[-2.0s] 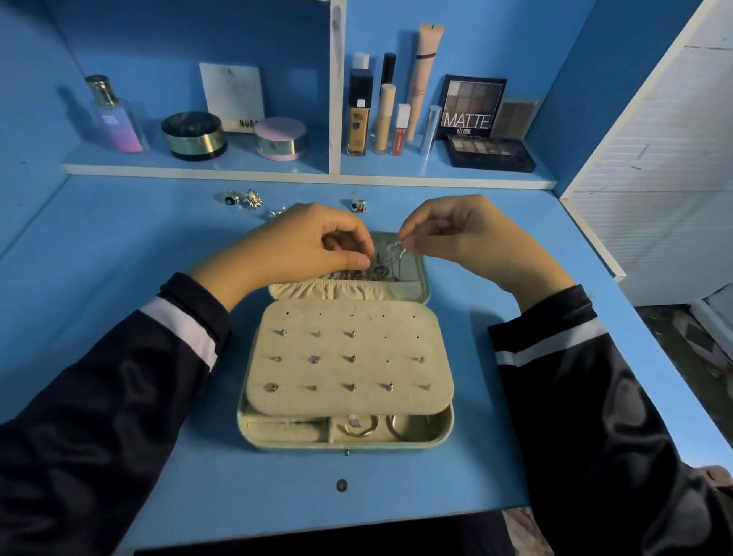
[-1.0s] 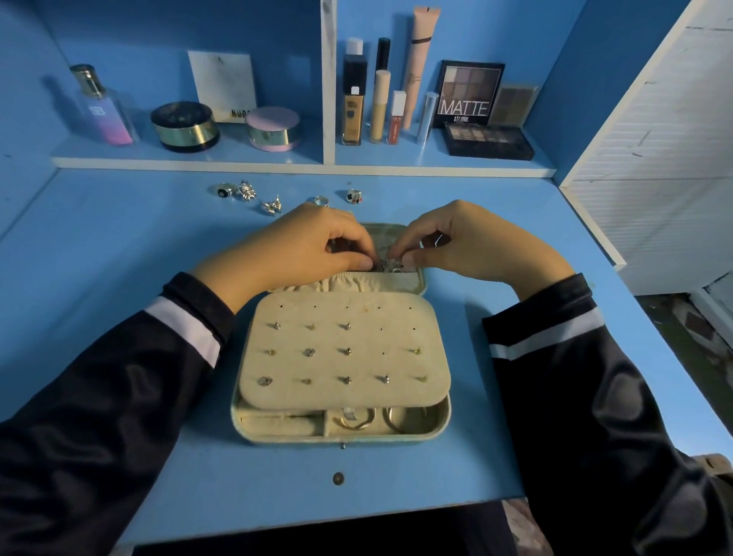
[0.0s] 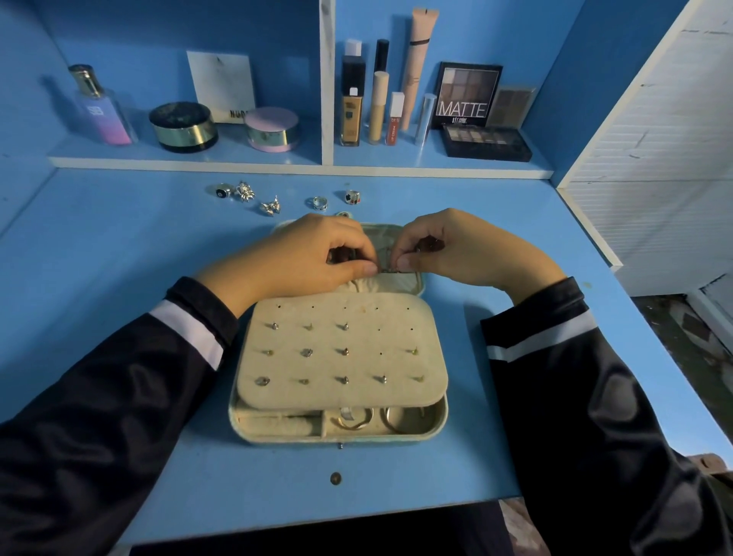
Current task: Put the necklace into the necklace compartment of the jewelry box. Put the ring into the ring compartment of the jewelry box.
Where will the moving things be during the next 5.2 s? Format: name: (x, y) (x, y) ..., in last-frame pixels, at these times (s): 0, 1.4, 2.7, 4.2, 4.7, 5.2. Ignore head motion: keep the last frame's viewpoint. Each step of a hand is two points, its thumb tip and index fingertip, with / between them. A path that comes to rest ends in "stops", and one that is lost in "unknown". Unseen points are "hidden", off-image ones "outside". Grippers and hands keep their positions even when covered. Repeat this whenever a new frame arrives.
silver chain necklace: (385, 261) (384, 258) (370, 260) stops
left hand: (383, 269)/(379, 269) (357, 271)/(363, 268) (340, 274)/(340, 268) (296, 280)/(302, 240) (279, 293)/(279, 245) (266, 325)/(269, 268)
right hand: (398, 263)/(393, 266) (405, 267)/(396, 273) (378, 265)/(370, 258) (399, 289)/(394, 254) (405, 308)/(409, 261) (407, 329)/(407, 274)

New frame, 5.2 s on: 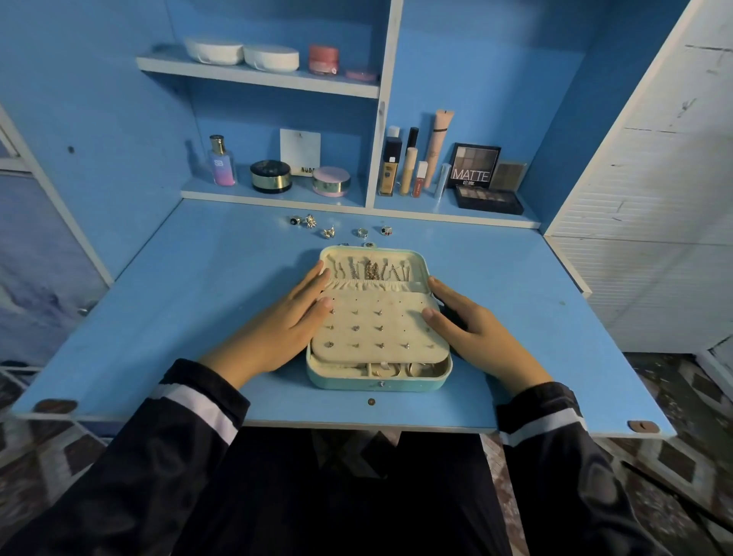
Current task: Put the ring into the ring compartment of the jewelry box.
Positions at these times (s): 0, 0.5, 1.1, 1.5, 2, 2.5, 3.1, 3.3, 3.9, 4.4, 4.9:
cream earring panel of the jewelry box: (379, 328) (380, 326) (382, 314) (381, 278) (376, 254) (374, 267) stops
left hand: (331, 299)/(331, 267) (326, 349)/(328, 282) (329, 329)/(339, 270) (323, 266)/(340, 217) (326, 238)/(334, 197) (329, 250)/(341, 234) (323, 248)/(337, 238) (320, 231)/(325, 221) (327, 241)/(332, 226) (326, 237)/(331, 225) (326, 233)/(331, 223)
right hand: (424, 311)/(425, 279) (430, 363)/(430, 300) (439, 329)/(439, 287) (449, 279)/(451, 234) (426, 242)/(420, 210) (414, 255)/(404, 237) (414, 249)/(404, 244) (407, 236)/(401, 227) (396, 237)/(388, 228) (394, 236)/(387, 229) (399, 232)/(398, 224)

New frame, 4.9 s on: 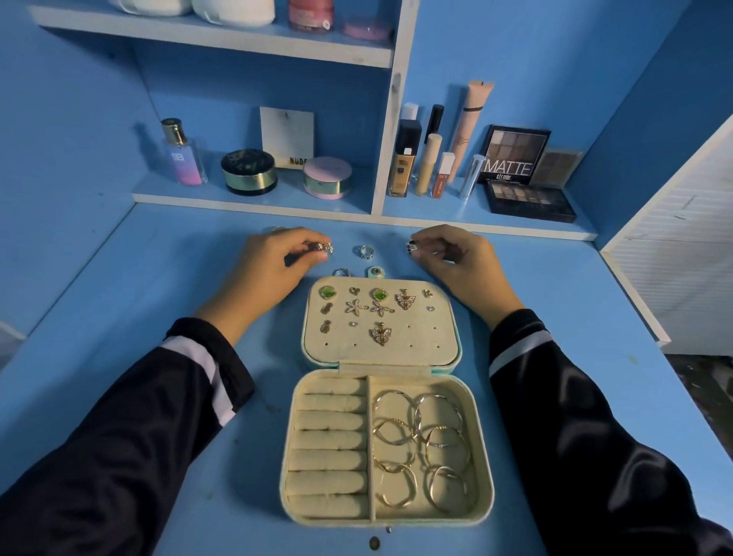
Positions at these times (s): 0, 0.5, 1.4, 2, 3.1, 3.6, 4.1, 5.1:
silver butterfly-shaped ring: (324, 248) (324, 274) (319, 393) (321, 396) (316, 391) stops
wide silver ring with red and black marks: (412, 246) (435, 270) (408, 311) (387, 341) (345, 404) (340, 408) (339, 412) (346, 407)
left hand: (319, 255)/(325, 241) (321, 284)/(325, 270) (314, 399)/(326, 377) (317, 399)/(325, 381) (309, 358)/(322, 318) (307, 360)/(322, 320) (308, 361)/(321, 321) (292, 283)/(305, 267)
right hand: (415, 255)/(414, 242) (434, 279)/(432, 262) (407, 325)/(411, 304) (383, 357)/(388, 332) (342, 416)/(350, 399) (346, 412)/(342, 391) (344, 413)/(342, 407) (386, 310)/(379, 297)

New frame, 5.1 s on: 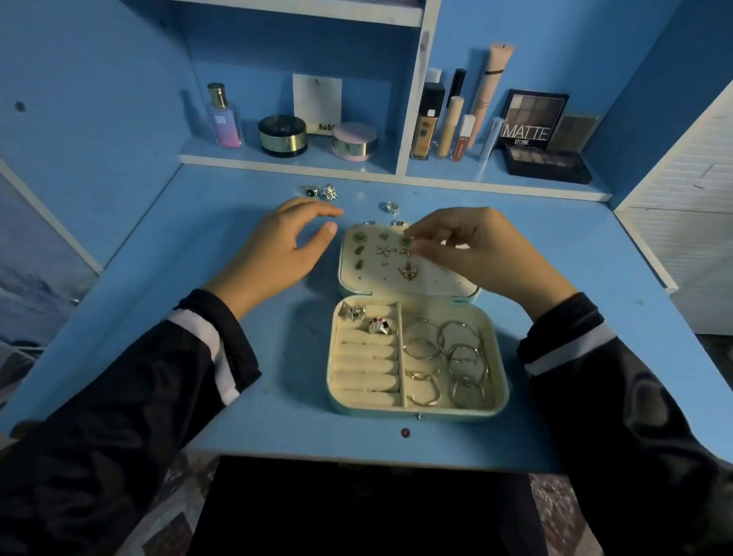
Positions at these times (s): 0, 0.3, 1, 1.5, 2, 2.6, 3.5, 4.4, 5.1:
ornate silver spider-shaped ring: (329, 193) (329, 193) (331, 192) (334, 192) (334, 182) (346, 210) (351, 339) stops
patterned silver band ring: (391, 207) (391, 207) (392, 203) (398, 197) (405, 198) (422, 214) (417, 271) (389, 330) (376, 357)
left hand: (329, 226)/(339, 213) (323, 191)/(326, 179) (334, 196)/(336, 184) (331, 197)/(334, 182) (328, 189)/(331, 171) (339, 219)/(345, 206) (354, 356)/(360, 323) (342, 341)/(350, 328) (344, 358)/(355, 329)
right hand: (413, 246)/(407, 235) (414, 205)/(408, 193) (397, 206)/(394, 203) (404, 195)/(398, 196) (411, 196)/(406, 190) (432, 216)/(426, 205) (423, 279)/(416, 264) (398, 335)/(386, 321) (390, 358)/(377, 346)

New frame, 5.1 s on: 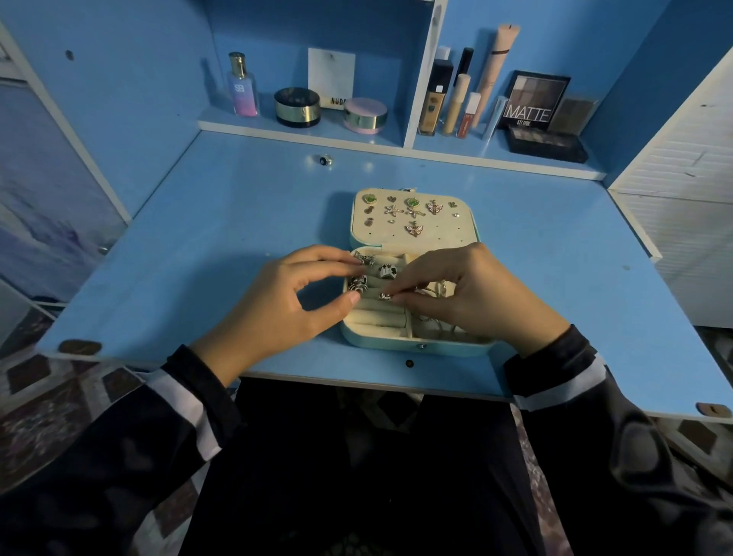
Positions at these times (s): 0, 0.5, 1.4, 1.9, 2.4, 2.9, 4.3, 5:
left hand: (358, 294)/(367, 274) (358, 295)/(368, 274) (357, 293)/(366, 272) (360, 295)/(368, 273) (330, 209)/(340, 196) (325, 162)/(330, 151) (327, 156)/(329, 155) (326, 157)/(326, 149)
right hand: (398, 297)/(387, 287) (391, 297)/(379, 291) (396, 296)/(387, 288) (393, 297)/(387, 293) (414, 234)/(405, 227) (396, 176)/(388, 166) (401, 175)/(397, 174) (406, 166)/(400, 165)

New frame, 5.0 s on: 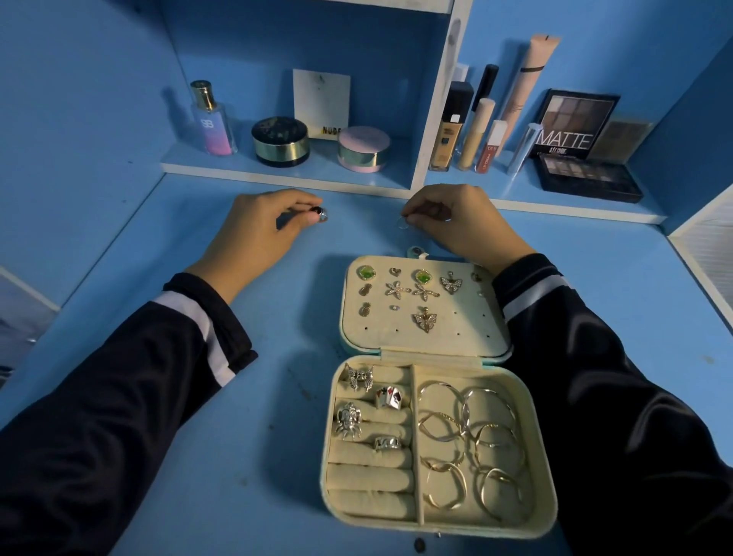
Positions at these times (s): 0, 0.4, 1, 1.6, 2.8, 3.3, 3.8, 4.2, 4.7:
silver ring with black stone: (320, 213) (329, 238) (354, 456) (358, 472) (353, 465) stops
thin silver ring: (407, 220) (435, 230) (430, 328) (429, 342) (386, 474) (384, 478) (381, 474) (387, 479) (387, 479)
left hand: (312, 211)/(314, 198) (321, 239)/(322, 230) (349, 464)/(356, 437) (353, 481)/(363, 455) (347, 383)/(357, 338) (349, 386)/(361, 334) (346, 378)/(349, 321) (345, 359)/(351, 305) (356, 297)/(361, 253)
right hand: (414, 218)/(406, 216) (449, 228)/(442, 226) (446, 340)/(439, 333) (445, 354)/(437, 345) (403, 498)/(391, 482) (403, 502)/(394, 493) (394, 494)/(387, 489) (471, 377)/(467, 356) (481, 312)/(487, 277)

